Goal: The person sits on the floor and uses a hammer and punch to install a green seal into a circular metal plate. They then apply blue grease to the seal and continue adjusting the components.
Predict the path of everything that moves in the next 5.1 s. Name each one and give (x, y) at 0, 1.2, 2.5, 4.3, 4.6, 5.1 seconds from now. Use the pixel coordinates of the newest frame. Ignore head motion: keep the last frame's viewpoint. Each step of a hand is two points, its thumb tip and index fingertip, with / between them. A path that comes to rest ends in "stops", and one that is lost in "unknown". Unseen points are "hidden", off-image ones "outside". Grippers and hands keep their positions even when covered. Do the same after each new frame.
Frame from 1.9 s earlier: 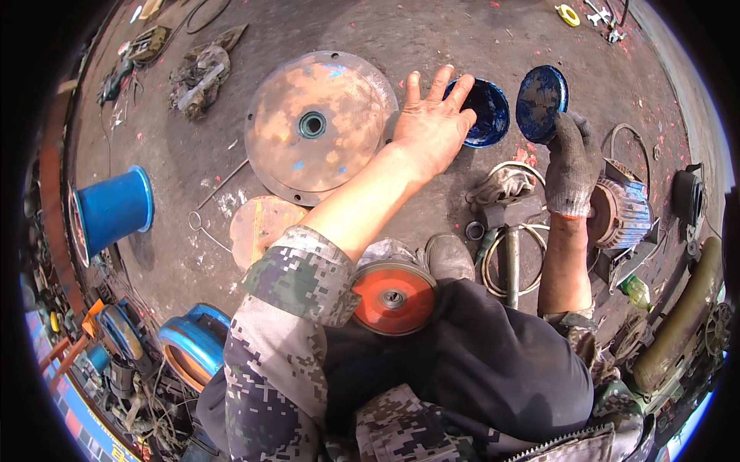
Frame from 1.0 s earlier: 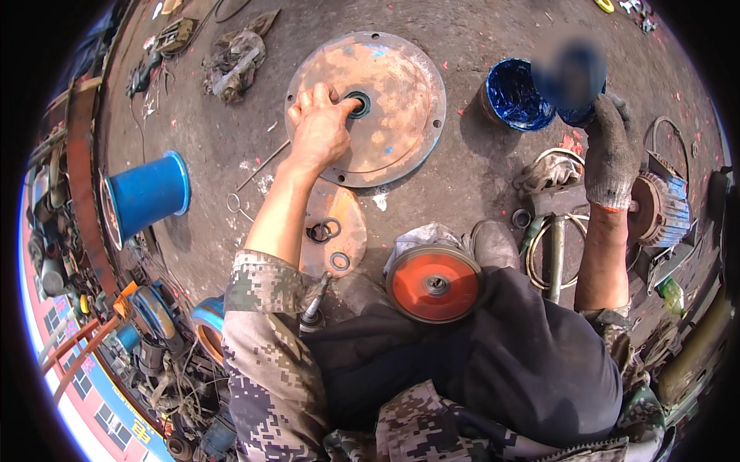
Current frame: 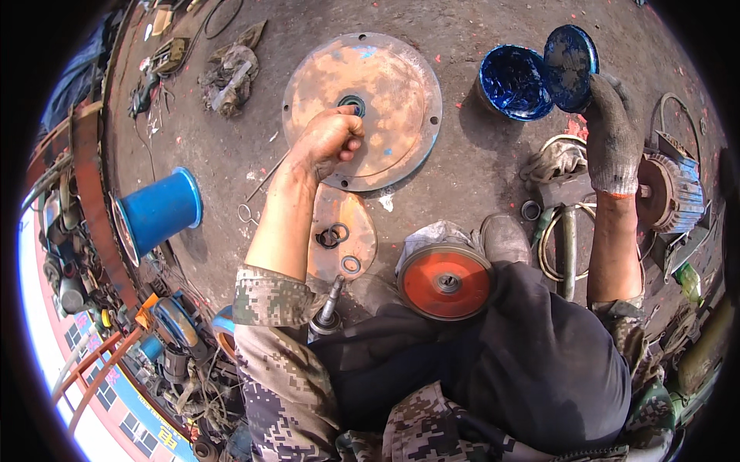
left hand: (354, 128)/(361, 121) (325, 113)/(347, 109) (443, 99)/(482, 81) (319, 125)/(338, 109) (338, 136)/(343, 112) (344, 117)/(333, 121)

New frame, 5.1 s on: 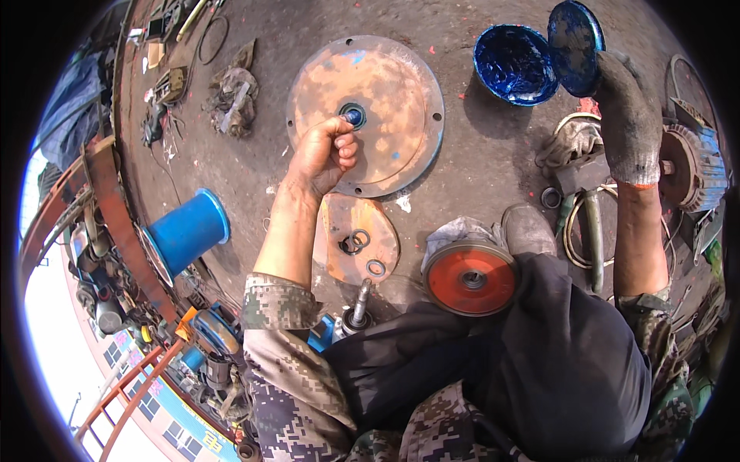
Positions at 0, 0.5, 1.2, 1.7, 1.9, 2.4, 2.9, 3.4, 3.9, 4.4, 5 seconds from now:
round grease can lid: (576, 49) (577, 45) (574, 43) (571, 43) (582, 45) (585, 47) (573, 45) (586, 45) (587, 45) (589, 50) (523, 56)
left hand: (348, 125)/(337, 130) (338, 123)/(349, 130) (355, 148)/(345, 117) (339, 150)/(350, 122) (325, 148)/(349, 121) (320, 136)/(347, 123) (325, 129)/(350, 115) (323, 133)/(350, 116) (313, 140)/(345, 122) (315, 179)/(333, 137) (304, 275)/(303, 247)
right hand: (601, 81)/(592, 52) (601, 81)/(595, 52) (601, 78)/(591, 52) (598, 77)/(592, 52) (606, 78)/(598, 51) (605, 82)/(603, 55) (595, 81)/(590, 53) (608, 85)/(603, 58) (608, 83)/(601, 59) (609, 77)/(605, 58) (530, 105)/(529, 94)

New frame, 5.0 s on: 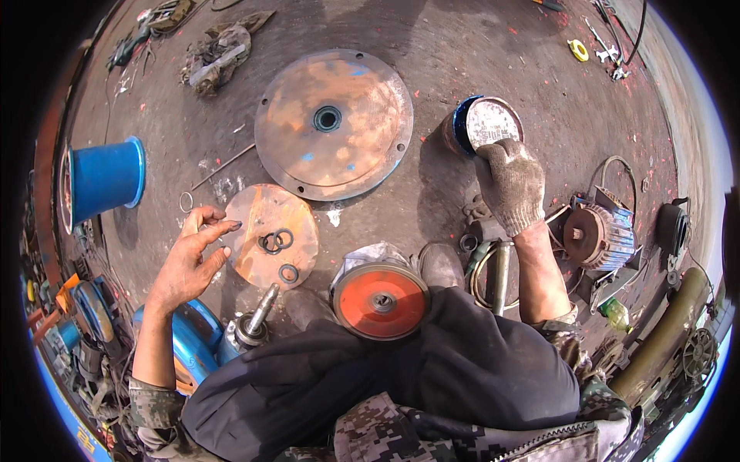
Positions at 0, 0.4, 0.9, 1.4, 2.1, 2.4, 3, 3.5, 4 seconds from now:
round grease can lid: (494, 126) (479, 122) (483, 128) stops
left hand: (223, 258)/(232, 226) (232, 253)/(239, 227) (225, 237)/(229, 212) (232, 243)/(238, 215) (234, 245)/(241, 217) (239, 244)/(247, 217) (239, 242)/(247, 213) (240, 239)/(241, 206) (244, 234)/(244, 197)
right hand: (482, 163)/(484, 154) (470, 153)/(470, 146) (400, 231)/(399, 219) (394, 262)/(397, 253) (384, 270)/(385, 258) (385, 270)/(386, 258) (388, 261)/(389, 249) (405, 256)/(403, 244) (408, 256)/(405, 246)

